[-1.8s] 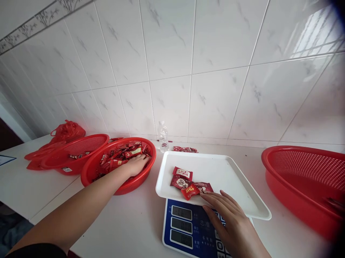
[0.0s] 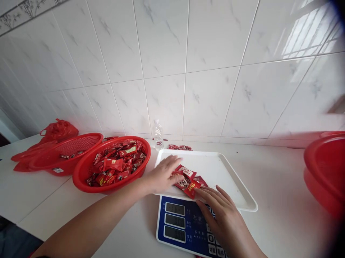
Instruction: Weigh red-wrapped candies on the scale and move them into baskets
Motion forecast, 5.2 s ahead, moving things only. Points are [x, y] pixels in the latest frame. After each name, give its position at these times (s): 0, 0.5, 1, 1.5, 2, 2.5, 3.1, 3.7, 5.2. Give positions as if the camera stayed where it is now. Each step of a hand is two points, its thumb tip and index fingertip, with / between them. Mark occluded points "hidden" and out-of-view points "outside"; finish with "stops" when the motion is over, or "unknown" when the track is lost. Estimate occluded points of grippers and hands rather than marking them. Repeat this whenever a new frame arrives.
bright red candy with yellow print: [192, 188] [192, 188] [192, 188] [192, 188] [192, 188] [192, 188] [180, 191] [185, 203] hidden
small red and white candy: hidden hidden [142, 153] [175, 182] [174, 185] [172, 186] hidden hidden [171, 189]
left hand: [182, 175]/[182, 159] [140, 166]/[141, 164] [143, 148]/[142, 148] [173, 176]/[178, 171] [175, 186]/[177, 181] [172, 191]/[178, 177] [178, 194]/[182, 190] [181, 205]/[180, 206] [171, 183]/[171, 184]
right hand: [199, 200]/[193, 192] [196, 202]/[191, 193] [197, 201]/[191, 193] [203, 196]/[196, 188] [198, 200]/[191, 190] [192, 205]/[186, 188] [189, 208]/[182, 195] [191, 209]/[192, 218] [198, 197]/[192, 186]

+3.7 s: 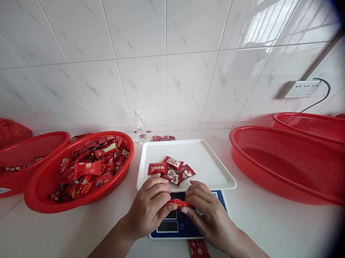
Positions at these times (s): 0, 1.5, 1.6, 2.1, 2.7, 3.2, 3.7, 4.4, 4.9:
maroon candy with white print: [186, 173] [186, 173] [186, 173] [186, 173] [186, 173] [186, 173] [185, 185] hidden hidden
small red and white candy: hidden [161, 186] [161, 186] [161, 186] [161, 186] [160, 185] [159, 189] [156, 183] [153, 182]
flat red patterned candy packet: [198, 248] [198, 248] [198, 248] [193, 244] [191, 242] [199, 245] stops
left hand: [174, 203]/[172, 203] [160, 179]/[160, 180] [160, 179]/[160, 180] [160, 180]/[160, 181] [160, 180]/[160, 180] [165, 187]/[164, 182] [164, 189]/[168, 183] [160, 183]/[162, 181] [158, 180]/[160, 180]
right hand: [184, 204]/[185, 212] [190, 189]/[182, 178] [189, 213]/[180, 203] outside outside [192, 188]/[184, 175] [186, 191]/[181, 183] [262, 150]/[262, 149] [177, 201]/[167, 180]

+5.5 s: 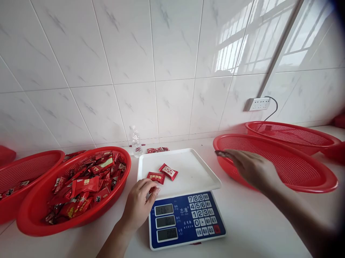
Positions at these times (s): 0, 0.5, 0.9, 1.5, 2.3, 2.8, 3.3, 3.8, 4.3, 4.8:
dark red candy with white circle: [220, 153] [250, 169] stops
small red and white candy: [153, 190] [153, 190] [153, 190] [154, 190] [151, 191] [154, 189] [159, 198] [223, 143] hidden hidden
left hand: [157, 188]/[159, 188] [158, 189]/[158, 189] [157, 188]/[158, 190] [157, 189]/[159, 189] [156, 188]/[157, 191] [157, 188]/[159, 191] [154, 191]/[158, 193] [155, 194]/[160, 190] [154, 190]/[158, 189] [122, 175]/[126, 175]
right hand: [231, 157]/[224, 152] [189, 169]/[185, 161] [172, 175]/[164, 174] [234, 151]/[228, 147] [162, 184]/[154, 185] [225, 153]/[217, 147] [158, 204]/[149, 186] [222, 148]/[222, 144] [182, 184]/[179, 172] [180, 194]/[176, 185]

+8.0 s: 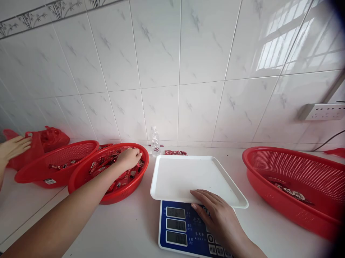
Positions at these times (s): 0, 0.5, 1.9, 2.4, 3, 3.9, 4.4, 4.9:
dark candy with red ends: [138, 153] [168, 186] [185, 187] stops
large red packet with white picture: hidden hidden [134, 150] [169, 168] [181, 172] [189, 171] stops
dark gold-patterned candy: hidden hidden hidden hidden hidden [136, 154] [134, 153] [161, 170]
left hand: [141, 154]/[138, 160] [177, 165]/[172, 171] [135, 150]/[136, 151] [163, 158]/[163, 151] [187, 182]/[186, 169] [137, 163]/[139, 163] [140, 154]/[138, 152] [151, 160]/[152, 154]

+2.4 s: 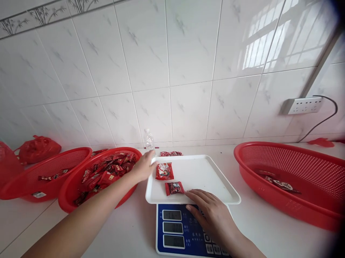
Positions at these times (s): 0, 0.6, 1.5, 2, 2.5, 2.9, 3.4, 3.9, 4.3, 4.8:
large red packet with white picture: [164, 171] [175, 173] [181, 170] stops
dark gold-patterned candy: hidden hidden [131, 159] [129, 158] [156, 173] [159, 176] [168, 179] [166, 179] stops
left hand: [158, 161]/[157, 154] [182, 183]/[181, 170] [132, 168]/[134, 167] [134, 158]/[132, 157] [145, 163]/[146, 157] [155, 180]/[158, 184] [172, 194]/[172, 177] [135, 174]/[138, 167] [140, 167]/[139, 166] [134, 158]/[133, 161]

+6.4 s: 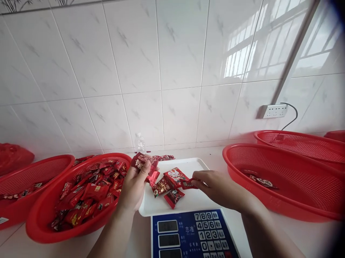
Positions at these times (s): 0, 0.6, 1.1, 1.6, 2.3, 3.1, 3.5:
small red wrapped candy: [188, 184] [190, 191] [190, 191] hidden hidden hidden hidden
maroon candy with pale lettering: [140, 162] [179, 190] [177, 183] hidden hidden hidden hidden
shiny red candy with round label: [153, 175] [172, 197] [149, 171] [173, 187] [184, 200] [186, 201] [183, 193]
left hand: [150, 161]/[151, 159] [192, 202]/[192, 200] [151, 164]/[149, 156] [181, 191]/[169, 157] [173, 187]/[176, 203] [186, 214]/[187, 188] [179, 193]/[175, 172]
right hand: [192, 179]/[197, 190] [182, 192]/[177, 184] [182, 172]/[181, 174] [178, 185]/[183, 194] [181, 215]/[188, 223] [191, 179]/[196, 200] [192, 182]/[198, 200]

